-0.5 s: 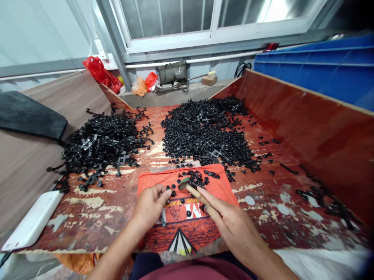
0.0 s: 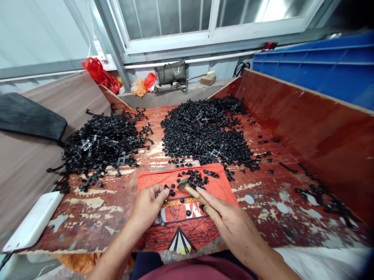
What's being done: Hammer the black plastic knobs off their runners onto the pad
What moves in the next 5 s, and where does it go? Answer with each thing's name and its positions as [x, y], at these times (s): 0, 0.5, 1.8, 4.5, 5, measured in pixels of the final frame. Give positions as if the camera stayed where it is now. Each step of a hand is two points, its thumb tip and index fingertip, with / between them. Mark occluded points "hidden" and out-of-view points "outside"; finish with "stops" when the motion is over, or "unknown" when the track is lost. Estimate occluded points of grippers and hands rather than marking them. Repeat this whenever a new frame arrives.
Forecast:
green-headed hammer with wooden handle: [209, 205] [209, 212] [209, 210] hidden [225, 107]
right hand: [209, 205]/[195, 187] [202, 207]/[188, 189] [201, 206]/[189, 187] unknown

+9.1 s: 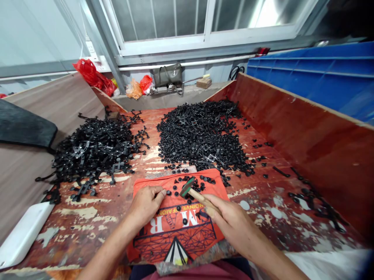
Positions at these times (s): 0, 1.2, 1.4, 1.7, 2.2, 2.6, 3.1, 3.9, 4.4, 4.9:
green-headed hammer with wooden handle: [212, 207] [205, 206] [205, 206] [206, 210] [222, 208] [225, 225] [223, 227] [226, 228] stops
black plastic runner with knobs: [155, 207] [154, 207] [154, 205] [157, 192] [150, 196] [172, 223] [167, 222] [169, 217] stops
left hand: [165, 190]/[160, 203] [150, 190]/[152, 178] [143, 197]/[145, 203] [161, 189]/[158, 195] [149, 199]/[150, 203] [172, 211]/[164, 229] [167, 210]/[163, 222] [175, 205]/[167, 222] stops
right hand: [206, 204]/[193, 193] [191, 201]/[177, 184] [192, 203]/[179, 186] [195, 206]/[182, 188] [216, 206]/[202, 187] [217, 221]/[201, 202] [217, 221]/[199, 205] [216, 222]/[202, 204] stops

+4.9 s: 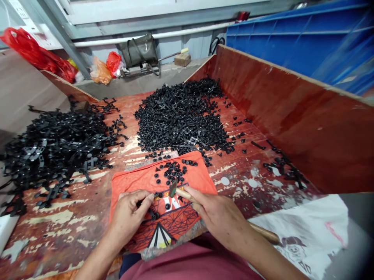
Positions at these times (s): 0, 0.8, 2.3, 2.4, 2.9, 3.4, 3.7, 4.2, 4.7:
green-headed hammer with wooden handle: [207, 206] [202, 201] [196, 208] [195, 206] [197, 202] [175, 206] [199, 193] [201, 194] [194, 190]
black plastic runner with knobs: [150, 207] [152, 207] [139, 206] [140, 205] [149, 223] [159, 230] [135, 204] [145, 191] [145, 192]
left hand: [154, 196]/[148, 212] [156, 195]/[147, 212] [128, 214]/[134, 217] [137, 213]/[143, 214] [151, 212]/[156, 223] [162, 212]/[154, 228] [143, 181]/[132, 195] [152, 173]/[145, 186] [153, 173]/[146, 186]
right hand: [196, 202]/[183, 187] [193, 200]/[180, 182] [184, 202]/[172, 184] [184, 203]/[172, 185] [186, 201]/[174, 187] [169, 212]/[161, 210] [193, 195]/[182, 179] [199, 195]/[186, 181] [193, 189]/[179, 174]

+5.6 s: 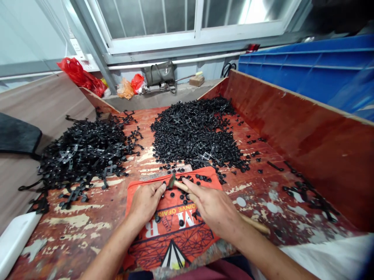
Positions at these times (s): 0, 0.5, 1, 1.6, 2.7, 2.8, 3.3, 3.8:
green-headed hammer with wooden handle: [207, 201] [206, 195] [210, 191] [222, 216] [209, 203] [206, 207] [208, 205] [209, 206]
right hand: [192, 194]/[182, 179] [193, 192]/[181, 175] [200, 189]/[189, 169] [214, 212]/[201, 194] [199, 199]/[187, 179] [195, 202]/[183, 183] stops

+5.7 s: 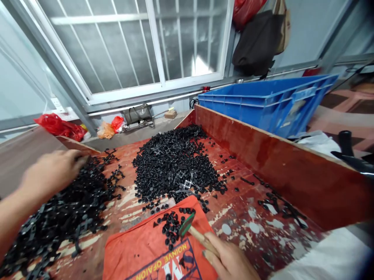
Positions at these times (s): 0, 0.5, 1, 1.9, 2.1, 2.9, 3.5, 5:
green-headed hammer with wooden handle: [209, 246] [211, 236] [213, 227] [204, 240] [205, 241] outside outside outside
black plastic runner with knobs: hidden hidden [151, 202] [164, 245] [167, 241] outside outside outside
left hand: [86, 159]/[81, 160] [155, 162]/[158, 162] [152, 195]/[152, 195] [142, 234]/[161, 227] [145, 245]/[157, 247] [157, 277]/outside [159, 275]/outside [159, 277]/outside

